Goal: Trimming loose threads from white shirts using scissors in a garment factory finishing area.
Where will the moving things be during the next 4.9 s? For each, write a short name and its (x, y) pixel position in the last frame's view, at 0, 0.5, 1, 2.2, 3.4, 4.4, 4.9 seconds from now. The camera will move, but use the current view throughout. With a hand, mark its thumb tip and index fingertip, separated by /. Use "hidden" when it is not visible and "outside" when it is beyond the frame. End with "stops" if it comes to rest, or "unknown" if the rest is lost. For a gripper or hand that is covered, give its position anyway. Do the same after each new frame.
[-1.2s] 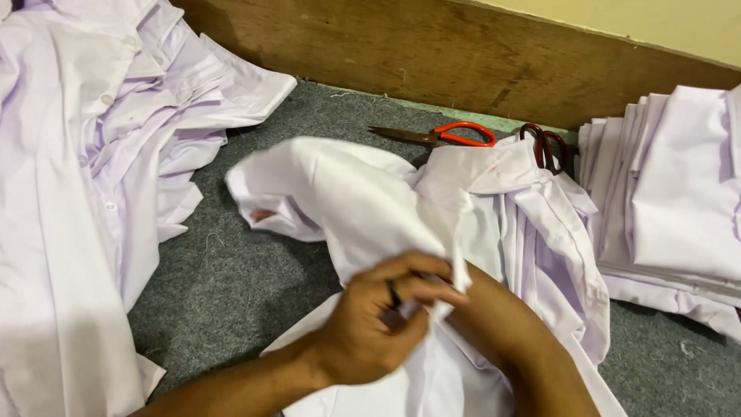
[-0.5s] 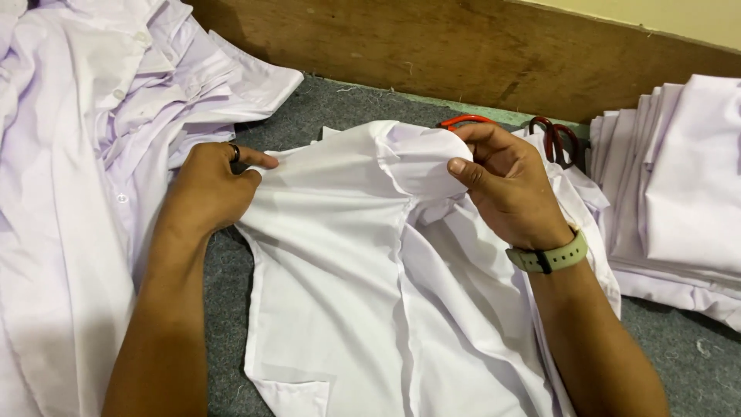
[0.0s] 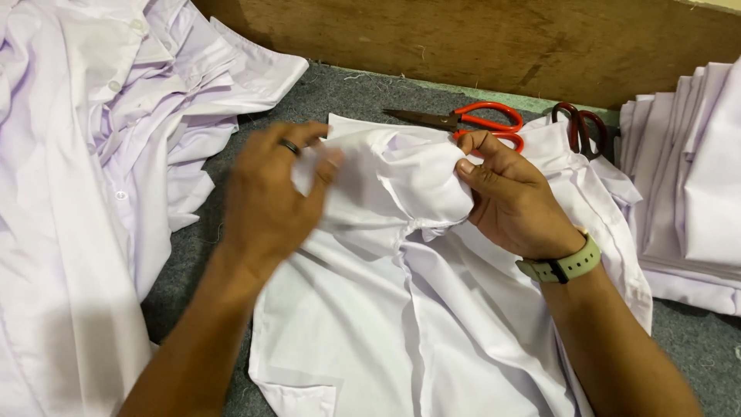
white collared shirt: (423, 272) (434, 272) (437, 264) (446, 280) (444, 279) (450, 276) (458, 278)
left hand: (332, 157)/(326, 130) (401, 221)/(382, 144) (386, 216)/(368, 143) (361, 245)/(366, 221) (360, 195)/(380, 165) (394, 236)/(408, 233) (386, 260)/(390, 247)
right hand: (461, 167)/(464, 152) (445, 176)/(450, 154) (447, 209)/(429, 180) (416, 209)/(413, 212) (388, 248)/(377, 236) (425, 225)/(424, 203) (458, 231)/(455, 224)

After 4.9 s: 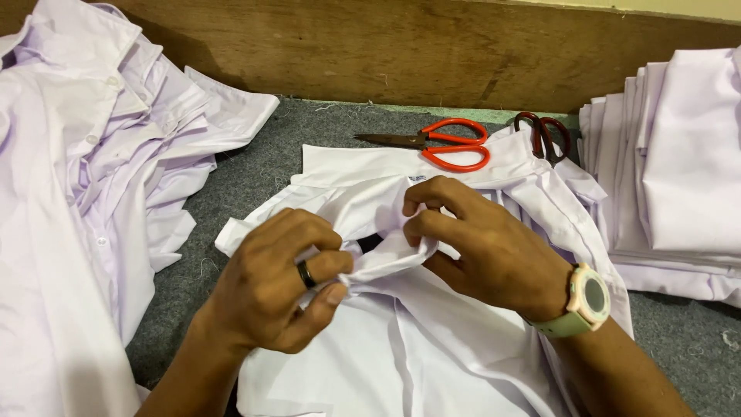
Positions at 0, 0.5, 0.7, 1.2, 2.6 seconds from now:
left hand: (339, 282)/(348, 268) (369, 262)/(357, 200) (344, 247)/(353, 188) (327, 247)/(340, 204) (345, 249)/(348, 238)
right hand: (420, 246)/(413, 240) (403, 249)/(400, 237) (392, 267)/(394, 241) (392, 239)/(404, 194) (415, 207)/(425, 205)

